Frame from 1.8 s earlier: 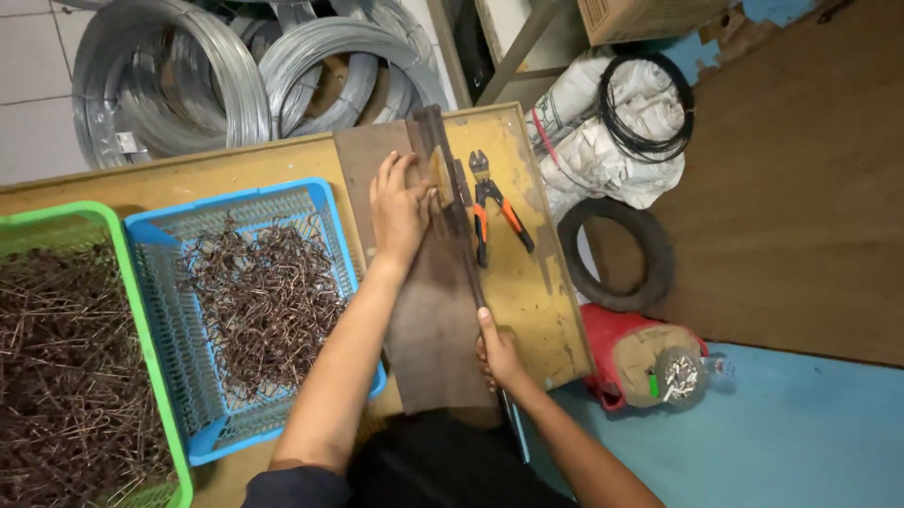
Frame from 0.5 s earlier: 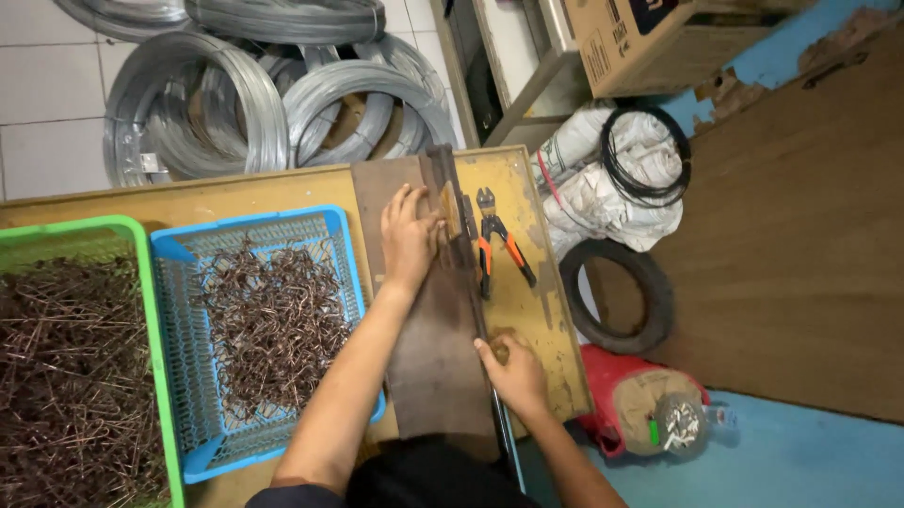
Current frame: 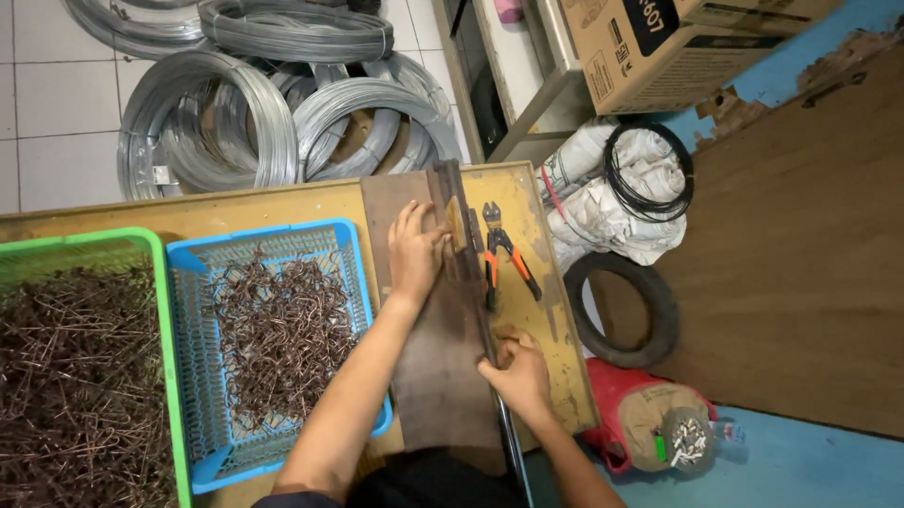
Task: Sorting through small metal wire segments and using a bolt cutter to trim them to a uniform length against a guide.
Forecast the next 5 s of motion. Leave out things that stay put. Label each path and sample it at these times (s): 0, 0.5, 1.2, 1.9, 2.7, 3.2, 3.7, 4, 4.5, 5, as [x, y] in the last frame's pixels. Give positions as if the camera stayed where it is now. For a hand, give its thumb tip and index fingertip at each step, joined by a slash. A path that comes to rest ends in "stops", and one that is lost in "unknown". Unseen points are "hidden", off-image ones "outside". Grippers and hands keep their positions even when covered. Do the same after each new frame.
long metal press lever: [487, 343] [498, 344] [503, 333] [503, 334] [503, 337] [495, 344] [491, 342] [462, 350] stops
short copper wire piece: hidden hidden [446, 245] [454, 252] [452, 263] [403, 287] [328, 319] [280, 362] hidden hidden
left hand: [448, 237]/[449, 231] [448, 241]/[450, 236] [450, 242]/[451, 233] [450, 257]/[452, 254] [444, 270]/[446, 266] [397, 298]/[398, 293] [330, 335]/[326, 328] [278, 374]/[274, 365] [280, 417]/[278, 413] [159, 476]/[154, 471]
right hand: [484, 363]/[506, 375] [493, 362]/[512, 365] [502, 357]/[516, 358] [498, 357]/[514, 358] [497, 357]/[512, 362] [488, 362]/[506, 368] [483, 361]/[503, 366] [457, 345]/[468, 326] [305, 415]/[297, 412] [180, 431]/[176, 423]

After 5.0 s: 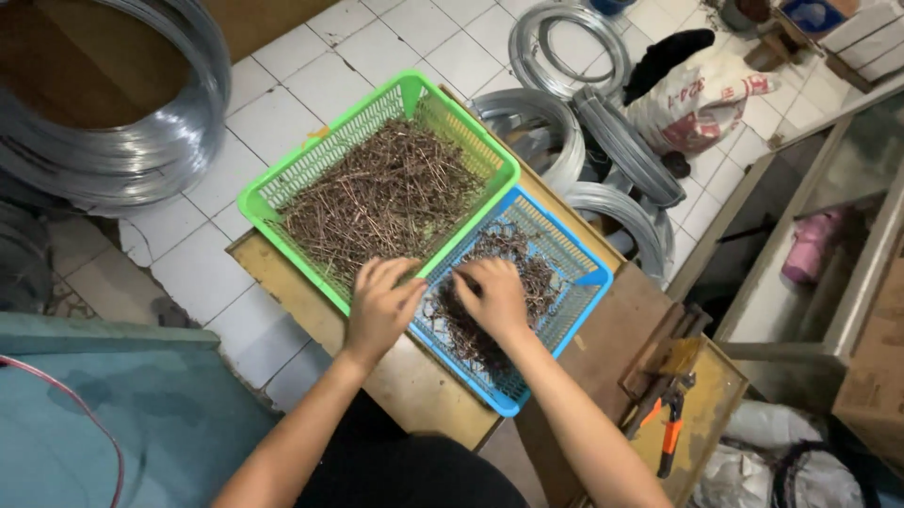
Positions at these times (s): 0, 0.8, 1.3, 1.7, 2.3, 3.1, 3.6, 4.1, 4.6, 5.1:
long metal press lever: [634, 423] [634, 423] [634, 423] [634, 423] [634, 423] [640, 474] [706, 491] [701, 487] [693, 479] [649, 470]
short copper wire piece: hidden hidden [426, 233] [577, 343] [640, 425] [665, 366] [658, 357] [645, 362] [663, 369] [679, 369]
left hand: [424, 288]/[424, 282] [387, 273]/[386, 270] [386, 273]/[388, 257] [485, 309]/[488, 289] [627, 416]/[631, 419] [647, 358]/[648, 357] [642, 350]/[642, 350] [629, 354]/[628, 352] [661, 366]/[661, 366] [675, 365]/[681, 367]
right hand: [454, 280]/[456, 273] [383, 253]/[390, 248] [426, 234]/[429, 229] [586, 353]/[586, 345] [650, 438]/[649, 431] [612, 475]/[611, 491] [674, 485]/[670, 506] [668, 488]/[664, 504] [657, 481]/[654, 501] [621, 482]/[615, 496]

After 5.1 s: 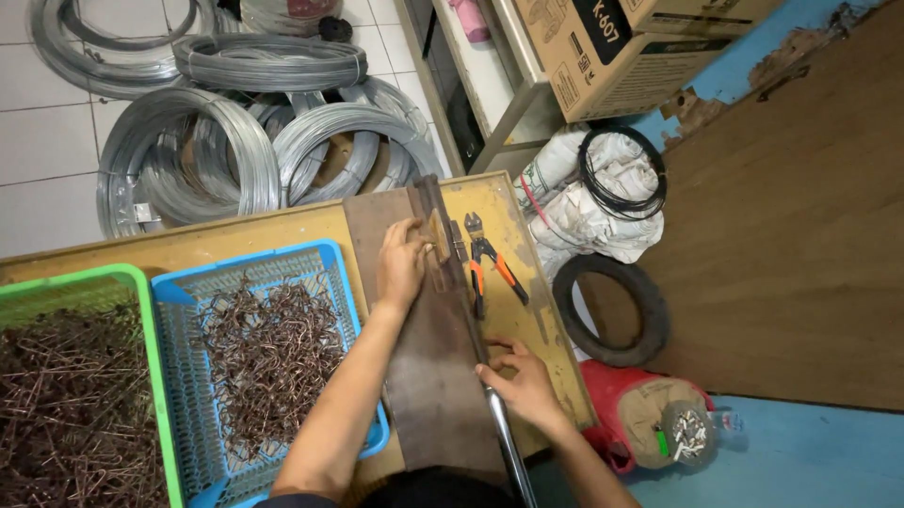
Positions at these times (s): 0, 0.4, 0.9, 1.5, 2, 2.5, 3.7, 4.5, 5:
long metal press lever: [480, 351] [475, 347] [477, 352] [475, 336] [469, 325] [468, 323] [471, 324] stops
right hand: [480, 375]/[490, 384] [477, 368]/[484, 374] [490, 346]/[466, 399] [481, 331]/[480, 387] [475, 331]/[476, 388] [481, 334]/[481, 385] [481, 337]/[479, 384] [481, 337]/[480, 387] [480, 340]/[479, 392]

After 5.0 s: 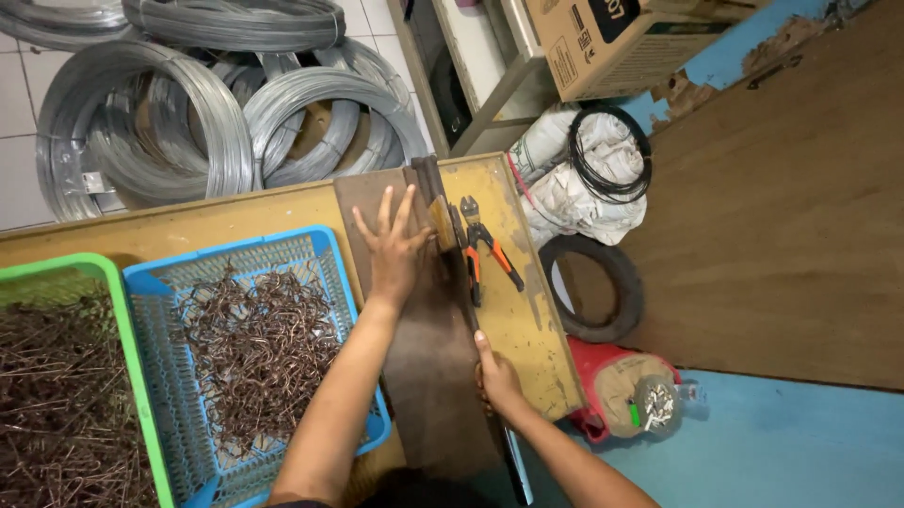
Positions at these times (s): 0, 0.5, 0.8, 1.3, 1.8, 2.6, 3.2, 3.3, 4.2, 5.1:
long metal press lever: [476, 326] [474, 329] [474, 335] [485, 342] [498, 338] [497, 342] [495, 343] [492, 344] [472, 340] [462, 351]
short copper wire piece: hidden hidden hidden hidden [438, 246] [442, 251] [442, 271] [438, 279] [424, 291] [352, 384]
left hand: [433, 237]/[432, 231] [431, 239]/[432, 231] [430, 238]/[432, 232] [433, 244]/[431, 240] [434, 248]/[435, 242] [436, 257]/[435, 252] [435, 277]/[433, 272] [430, 285]/[429, 279] [416, 296]/[415, 291] [350, 405]/[344, 399]
right hand: [481, 336]/[479, 387] [483, 335]/[478, 385] [474, 361]/[494, 370] [479, 361]/[503, 367] [487, 348]/[509, 360] [482, 351]/[508, 365] [481, 352]/[503, 368] [478, 355]/[500, 368] [465, 365]/[483, 367] [358, 373]/[355, 359]

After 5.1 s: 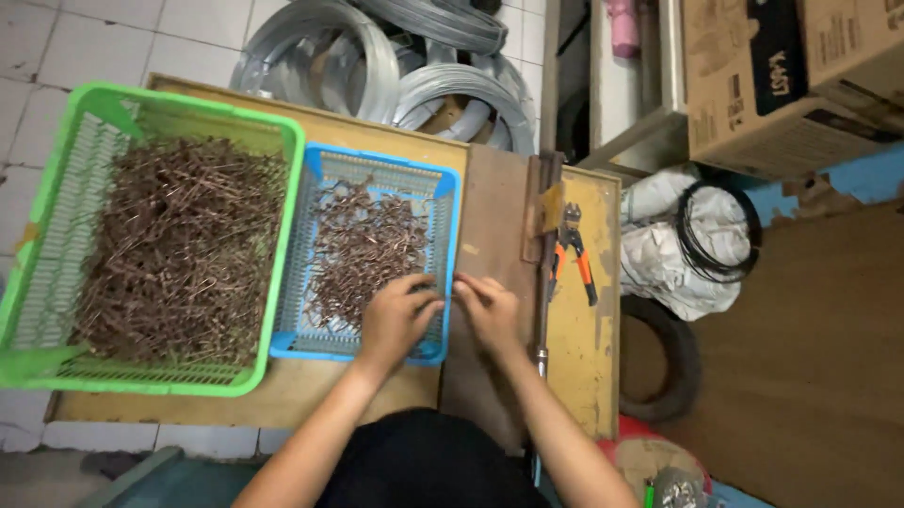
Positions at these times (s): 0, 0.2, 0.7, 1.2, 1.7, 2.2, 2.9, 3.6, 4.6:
long metal press lever: [544, 322] [544, 322] [544, 322] [544, 322] [544, 322] [544, 322] [544, 322] [544, 322] [561, 311]
short copper wire piece: hidden hidden hidden hidden hidden hidden [291, 280] [478, 261] [533, 227]
left hand: [441, 308]/[438, 302] [380, 305]/[380, 301] [372, 303]/[372, 298] [322, 308]/[319, 303] [241, 327]/[229, 318] [235, 327]/[228, 317] [286, 294]/[284, 283] [472, 260]/[472, 255] [522, 223]/[521, 221]
right hand: [456, 287]/[457, 276] [394, 289]/[407, 264] [393, 286]/[396, 278] [357, 261]/[356, 242] [271, 270]/[266, 255] [249, 262]/[254, 254] [301, 269]/[310, 272] [484, 254]/[487, 263] [552, 321]/[563, 323]

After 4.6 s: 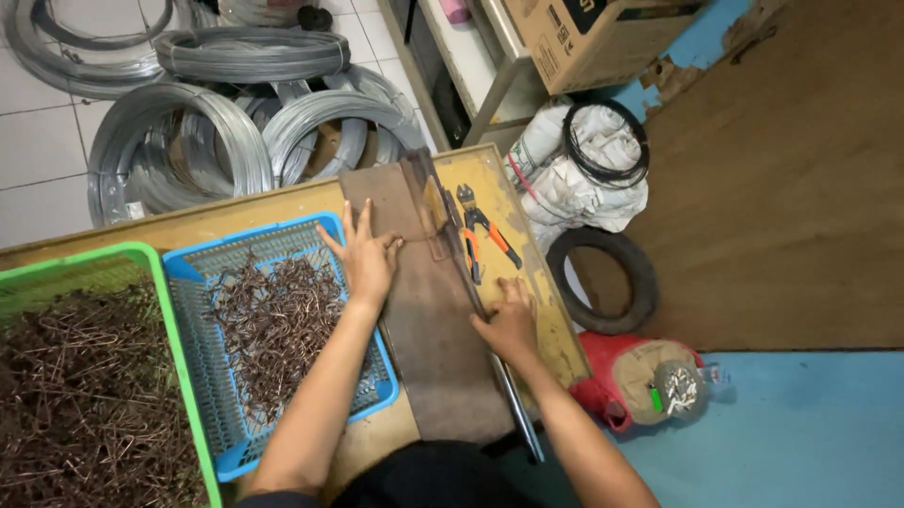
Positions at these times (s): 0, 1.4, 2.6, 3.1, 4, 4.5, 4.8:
short copper wire piece: [414, 241] [432, 223] [432, 222] [433, 220] hidden hidden hidden
left hand: [401, 242]/[400, 240] [427, 226]/[427, 222] [428, 224]/[429, 220] [429, 222]/[429, 217] [426, 219]/[427, 216] [425, 221]/[425, 216] [415, 225]/[433, 209]
right hand: [473, 320]/[485, 316] [470, 320]/[487, 321] [484, 292]/[467, 353] [482, 289]/[481, 341] [476, 298]/[478, 348] stops

